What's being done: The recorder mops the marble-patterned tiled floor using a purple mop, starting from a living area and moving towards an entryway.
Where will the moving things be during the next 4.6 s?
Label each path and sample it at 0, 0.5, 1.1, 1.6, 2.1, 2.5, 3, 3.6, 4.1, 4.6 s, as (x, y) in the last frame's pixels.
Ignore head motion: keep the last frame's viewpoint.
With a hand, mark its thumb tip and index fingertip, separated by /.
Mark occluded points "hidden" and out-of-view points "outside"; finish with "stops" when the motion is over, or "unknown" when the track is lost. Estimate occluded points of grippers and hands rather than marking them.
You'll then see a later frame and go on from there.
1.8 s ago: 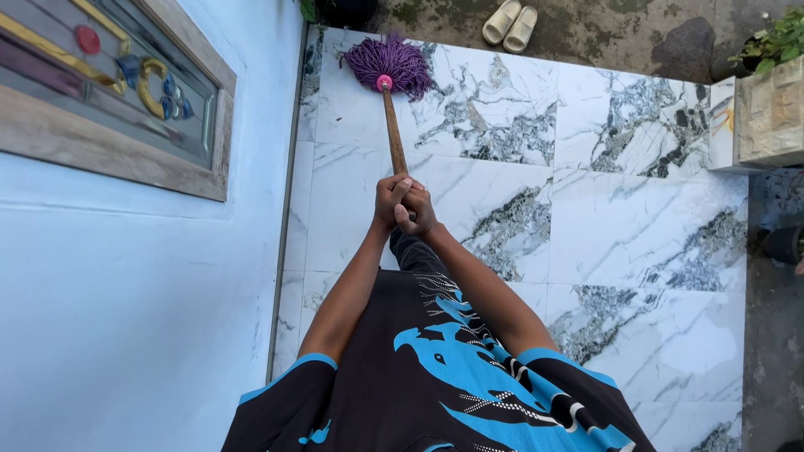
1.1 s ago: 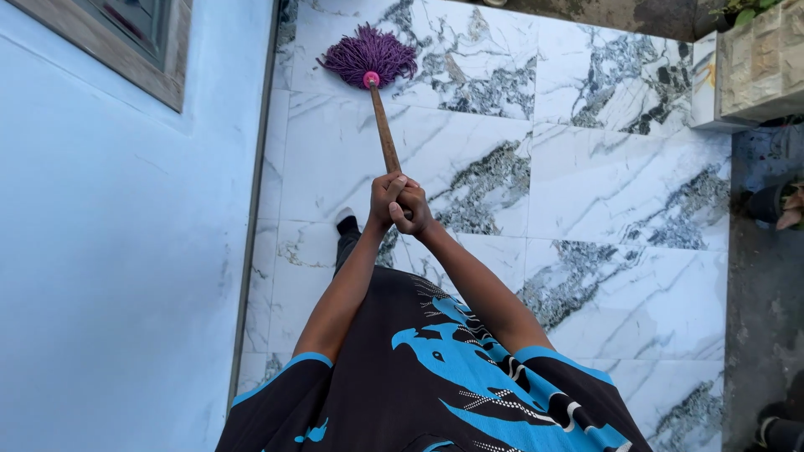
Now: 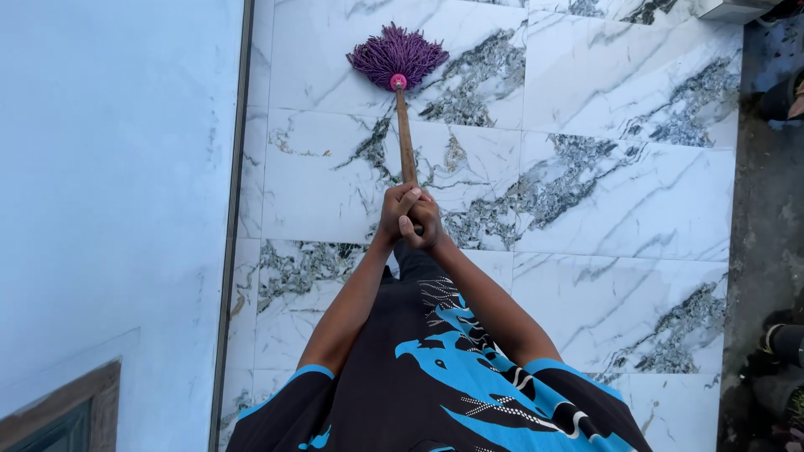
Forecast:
purple string mop with wooden handle: (398, 83) (404, 91) outside outside outside outside outside outside outside outside
left hand: (416, 190)/(423, 201) (431, 208)/(430, 213) (438, 105)/(440, 116) (447, 13)/(449, 28) outside outside outside outside outside (501, 34)/(502, 48)
right hand: (402, 220)/(402, 216) (414, 235)/(412, 223) (423, 132)/(421, 129) (436, 31)/(432, 30) outside outside outside outside outside (491, 54)/(495, 62)

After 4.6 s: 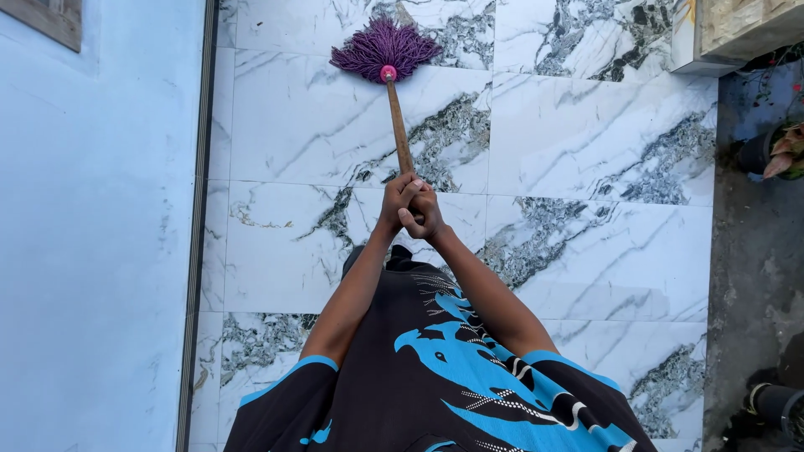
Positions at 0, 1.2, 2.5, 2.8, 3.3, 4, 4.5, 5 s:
purple string mop with wooden handle: (388, 74) (420, 299) (443, 183) (443, 112) outside outside outside outside
left hand: (418, 181)/(422, 189) (450, 392)/(451, 382) (465, 284)/(468, 283) (466, 222)/(469, 224) (474, 123)/(476, 126) outside outside (488, 75)/(487, 83)
right hand: (402, 211)/(410, 213) (421, 417)/(434, 412) (439, 309)/(444, 300) (439, 245)/(444, 238) (452, 143)/(454, 137) outside outside (470, 95)/(472, 95)

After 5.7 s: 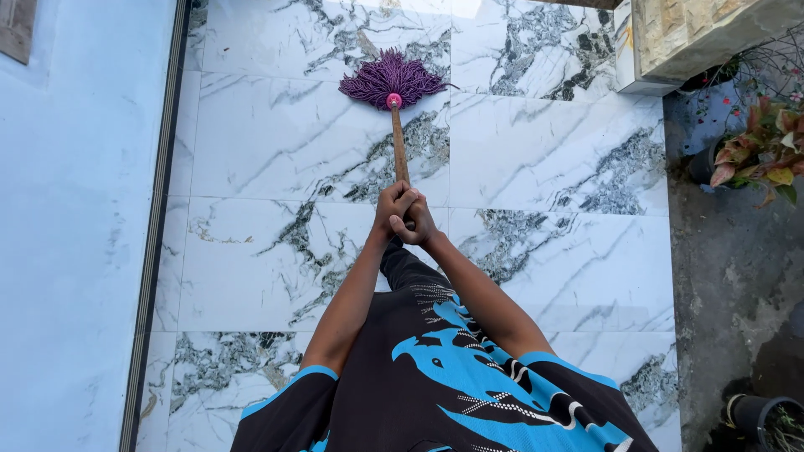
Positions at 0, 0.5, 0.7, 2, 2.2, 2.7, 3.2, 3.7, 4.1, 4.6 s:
purple string mop with wooden handle: (394, 102) (405, 203) (416, 235) (485, 328) (483, 292) (487, 189) (493, 102) (506, 10) outside outside
left hand: (414, 190)/(410, 199) (427, 289)/(423, 296) (439, 314)/(438, 318) (498, 422)/(498, 422) (492, 388)/(489, 389) (494, 281)/(492, 284) (500, 209)/(498, 212) (513, 123)/(511, 129) (513, 72)/(511, 77) (497, 1)/(493, 9)
right hand: (393, 218)/(401, 218) (406, 328)/(412, 323) (420, 356)/(430, 352) outside/(483, 448) (476, 424)/(476, 407) (480, 310)/(478, 299) (485, 232)/(483, 222) (502, 142)/(500, 135) (501, 89)/(500, 84) (483, 18)/(488, 21)

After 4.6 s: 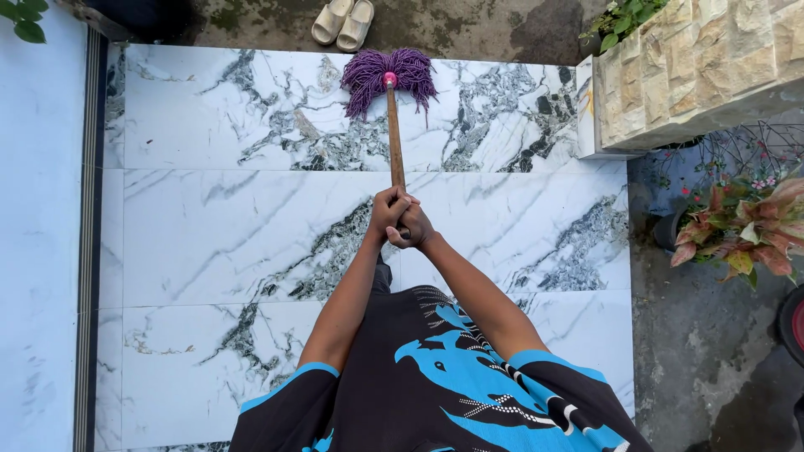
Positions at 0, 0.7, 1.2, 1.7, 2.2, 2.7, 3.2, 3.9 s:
purple string mop with wooden handle: (389, 80) (408, 163) (437, 274) (452, 399) outside outside outside (513, 378)
left hand: (407, 197)/(404, 205) (435, 252)/(434, 261) (460, 345)/(461, 350) outside/(483, 449) outside outside outside outside
right hand: (389, 229)/(397, 223) (420, 287)/(428, 283) (446, 389)/(451, 378) outside outside outside outside outside

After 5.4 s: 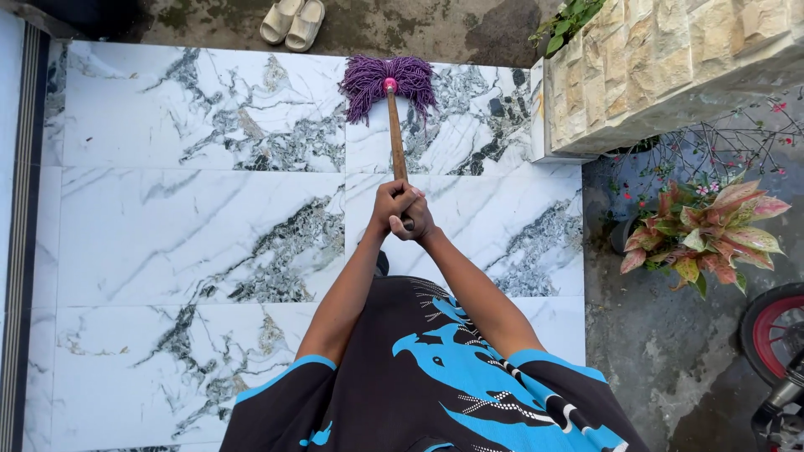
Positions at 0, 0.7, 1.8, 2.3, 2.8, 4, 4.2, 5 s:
purple string mop with wooden handle: (389, 85) (388, 179) (406, 405) outside outside (496, 432) (493, 370) (505, 185)
left hand: (415, 189)/(414, 197) (415, 269)/(412, 280) outside outside outside outside outside (514, 283)/(517, 290)
right hand: (392, 217)/(396, 208) (394, 303)/(401, 298) outside outside outside outside outside (494, 316)/(493, 301)

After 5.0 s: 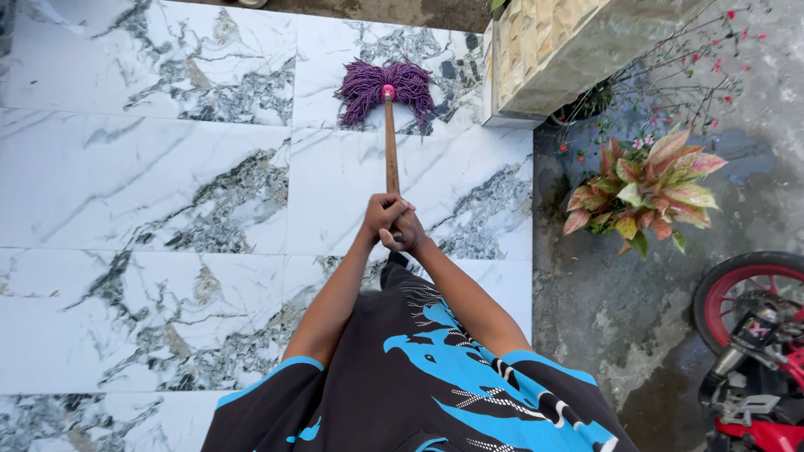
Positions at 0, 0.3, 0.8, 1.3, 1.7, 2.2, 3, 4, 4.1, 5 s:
purple string mop with wooden handle: (388, 93) (395, 40) outside outside (407, 80) (423, 178) (447, 346) outside outside (536, 248)
left hand: (405, 201)/(410, 209) (410, 144)/(416, 154) (393, 66)/(401, 77) (397, 88)/(403, 99) (431, 169)/(433, 182) (457, 256)/(461, 258) (487, 442)/(486, 432) outside outside (556, 345)/(557, 346)
right hand: (382, 232)/(384, 220) (389, 174)/(390, 162) (373, 94)/(378, 91) (379, 113)/(384, 114) (413, 199)/(422, 202) (428, 284)/(431, 277) outside/(458, 450) outside outside (536, 375)/(541, 363)

